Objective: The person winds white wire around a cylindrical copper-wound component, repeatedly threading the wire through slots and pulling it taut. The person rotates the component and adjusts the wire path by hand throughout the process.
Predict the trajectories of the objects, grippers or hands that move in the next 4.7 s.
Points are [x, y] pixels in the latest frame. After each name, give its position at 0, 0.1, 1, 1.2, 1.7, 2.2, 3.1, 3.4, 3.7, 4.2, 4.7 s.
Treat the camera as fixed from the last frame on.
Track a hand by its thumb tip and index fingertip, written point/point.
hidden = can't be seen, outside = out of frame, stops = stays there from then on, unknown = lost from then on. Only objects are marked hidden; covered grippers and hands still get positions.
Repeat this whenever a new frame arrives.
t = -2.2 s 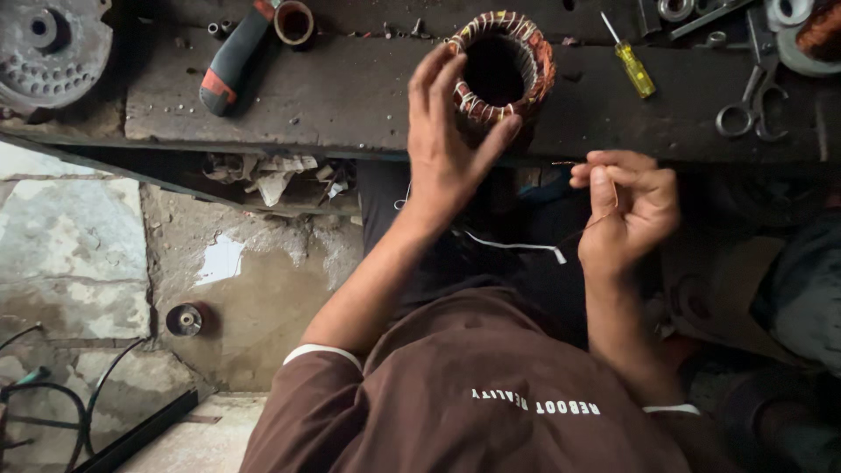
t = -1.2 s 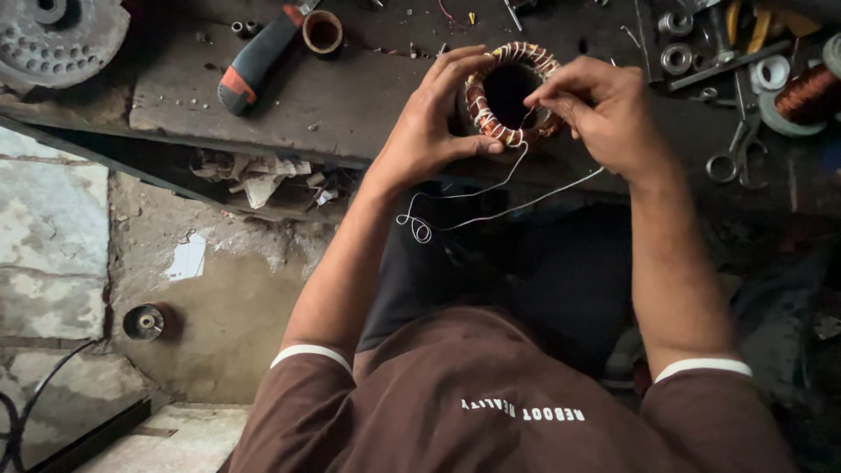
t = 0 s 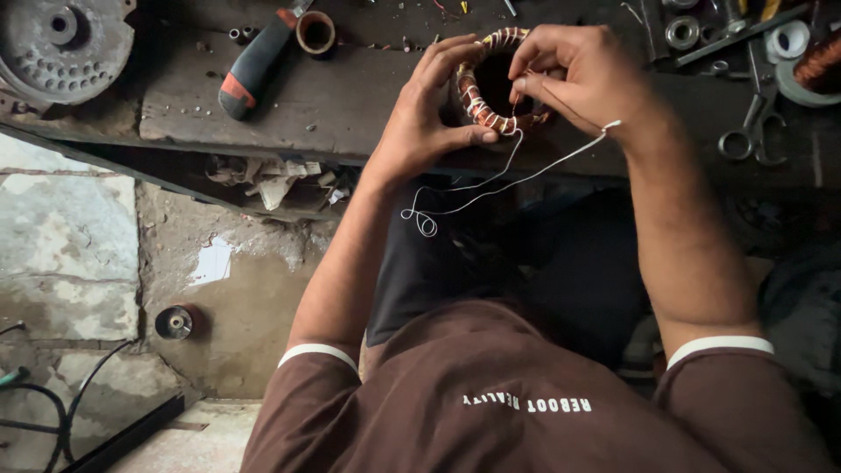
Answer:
copper-wound stator: [505, 85] [503, 85] [503, 85] [504, 83] [503, 84] [500, 83] [501, 73] [508, 75] [508, 83] [507, 92] [526, 125]
white lacing thread: [480, 197] [481, 196] [484, 199] [483, 193] [482, 193] [476, 191] [523, 155] [519, 183] [492, 185] [494, 183] [562, 211]
copper wire needle: [559, 101] [556, 102] [534, 121] [529, 102] [519, 94] [511, 96] [519, 81] [519, 72] [523, 67] [525, 90] [557, 186]
left hand: [498, 143]/[480, 47] [498, 143]/[480, 46] [499, 140]/[483, 47] [499, 141]/[483, 46] [499, 139]/[481, 46] [499, 140]/[479, 44] [504, 97]/[495, 91] [506, 85]/[495, 81] [466, 68]/[429, 59] [480, 80]/[456, 67] [506, 154]/[463, 101]
right hand: [513, 81]/[512, 72] [515, 83]/[509, 75] [511, 95]/[503, 84] [511, 78]/[502, 69] [512, 75]/[506, 67] [507, 76]/[500, 68] [522, 57]/[530, 50] [525, 54]/[533, 49] [538, 50]/[545, 51] [536, 74]/[537, 77] [557, 170]/[553, 164]

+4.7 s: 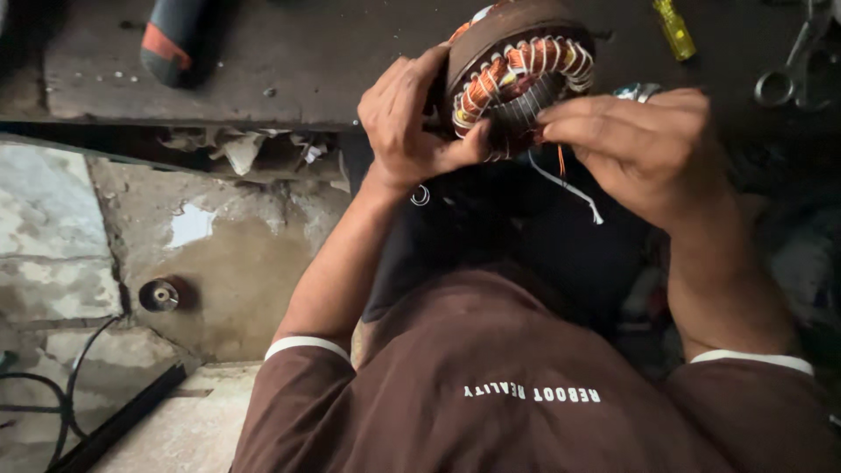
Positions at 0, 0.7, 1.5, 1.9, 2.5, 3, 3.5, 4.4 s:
white lacing thread: [565, 185] [568, 184] [553, 156] [547, 162] [550, 156] [550, 157] [543, 159] [551, 175]
copper wire needle: [560, 155] [548, 157] [543, 143] [537, 145] [538, 138] [539, 138] [530, 141] [553, 148]
right hand: [559, 133]/[555, 128] [550, 131]/[542, 127] [548, 124]/[533, 116] [535, 126]/[524, 118] [531, 114]/[521, 106] [536, 116]/[527, 109] [522, 112]/[516, 106] [547, 117]/[546, 117]

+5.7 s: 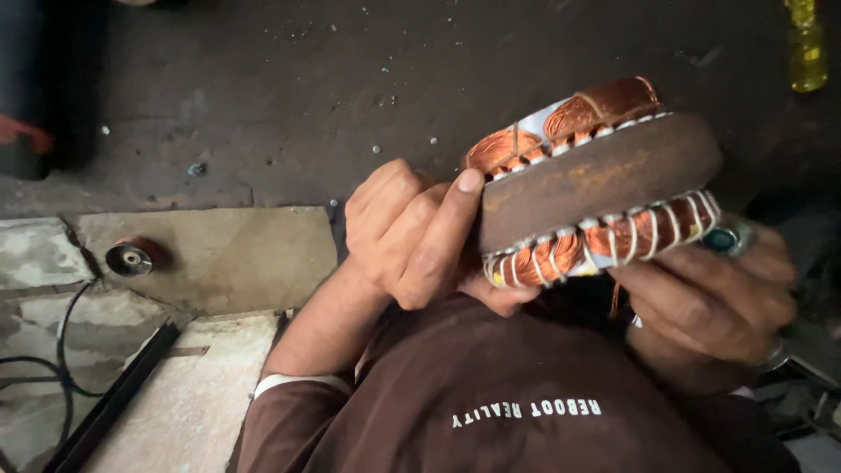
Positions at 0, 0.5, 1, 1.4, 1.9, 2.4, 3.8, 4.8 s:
copper-wound stator: [594, 184] [597, 166] [586, 122] [507, 30] outside outside outside outside
white lacing thread: hidden [591, 247] [601, 311] [459, 161] [465, 164] [466, 169] [444, 184] [467, 104]
copper wire needle: [615, 297] [585, 267] hidden hidden hidden hidden [520, 81] [508, 224]
left hand: [534, 283]/[464, 171] [551, 266]/[471, 149] [544, 185]/[454, 74] [454, 20]/outside outside outside outside outside
right hand: [617, 263]/[617, 261] [609, 227]/[600, 224] [583, 176]/[576, 174] [523, 57]/[518, 34] [463, 11]/outside [509, 93]/outside [530, 113]/[531, 96] [507, 238]/[514, 234]

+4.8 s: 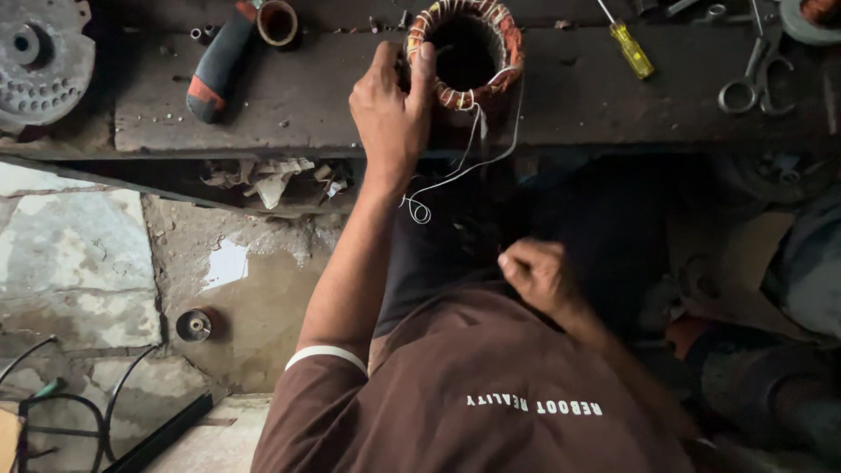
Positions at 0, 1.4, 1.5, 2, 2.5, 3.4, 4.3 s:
white lacing thread: [470, 168] [488, 198] [482, 215] [494, 204] [465, 177] [415, 167] [560, 181]
left hand: [426, 46]/[407, 75] [457, 151]/[450, 147] [461, 166]/[452, 164] [512, 228]/[510, 226] [506, 244]/[491, 234] [438, 449]/[466, 392] unknown
right hand: [499, 258]/[507, 261] [501, 182]/[503, 164] [510, 193]/[509, 181] [459, 358]/[439, 321] [506, 184]/[494, 181] [542, 221]/[538, 221] [668, 277]/[668, 274]

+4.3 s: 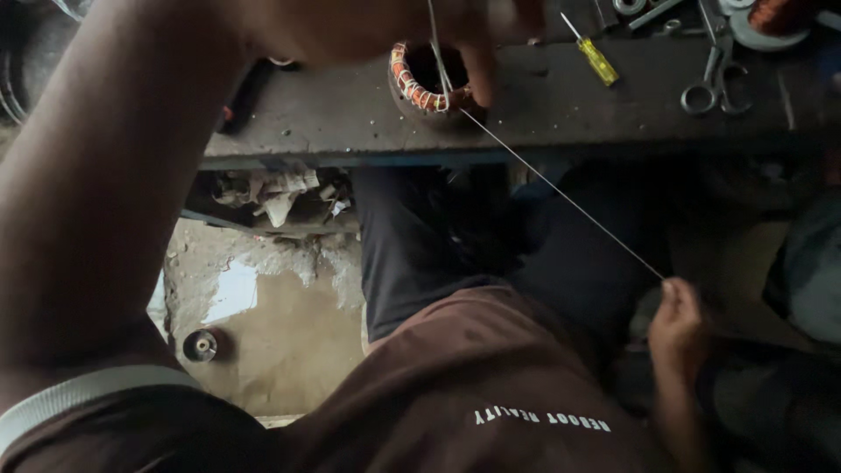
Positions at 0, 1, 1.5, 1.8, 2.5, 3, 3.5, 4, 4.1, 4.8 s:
copper-wound stator: [434, 72] [448, 66] [458, 68] [450, 66] [450, 64] [448, 72] [448, 74] [450, 72] [448, 69] [445, 58]
white lacing thread: [559, 192] [596, 226] [593, 245] [575, 242] [496, 217] [513, 145] [492, 161] [493, 167] [486, 166] [468, 174]
right hand: [668, 284]/[668, 282] [744, 333]/[740, 340] [749, 338]/[756, 343] [781, 356]/[777, 343] [481, 281]/[464, 244] [453, 161]/[483, 90] [472, 173]/[496, 182] [485, 164]/[496, 182] [472, 172]/[480, 181] [442, 183]/[465, 186]

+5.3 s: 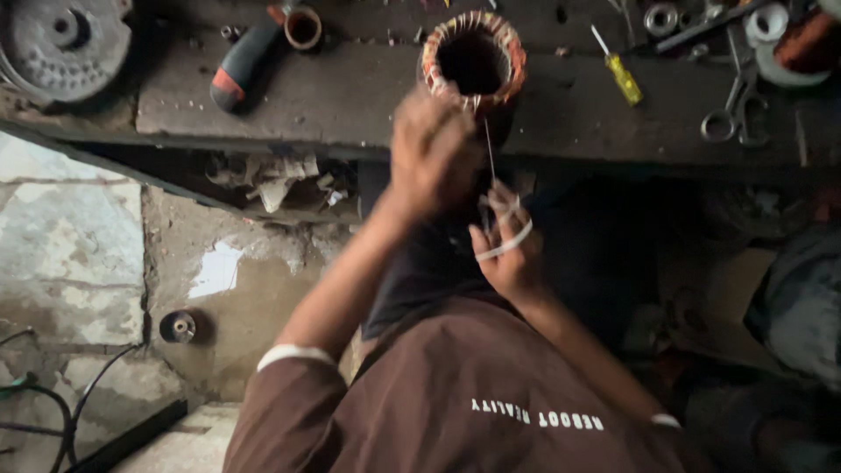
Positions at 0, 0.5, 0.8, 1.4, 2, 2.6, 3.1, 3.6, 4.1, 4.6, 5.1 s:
white lacing thread: [503, 217] [525, 251] [584, 219] [488, 232] [488, 218] [498, 219] [510, 189] [485, 223] [477, 218] [467, 194] [428, 185]
left hand: [477, 146]/[474, 122] [496, 255]/[500, 234] [510, 256]/[504, 223] [534, 311]/[524, 283] [518, 297]/[527, 275] [398, 185]/[403, 191] [447, 194]/[436, 170] [455, 210]/[432, 230] [421, 194]/[393, 212] [397, 177]/[376, 199] [480, 230]/[466, 232]
right hand: [479, 225]/[497, 193] [541, 262]/[532, 251] [607, 280]/[603, 256] [519, 318]/[523, 312] [521, 302]/[515, 296] [618, 277]/[617, 287] [583, 253]/[580, 249] [556, 254]/[553, 249] [572, 246]/[571, 229] [610, 226]/[612, 211] [490, 271]/[492, 236]

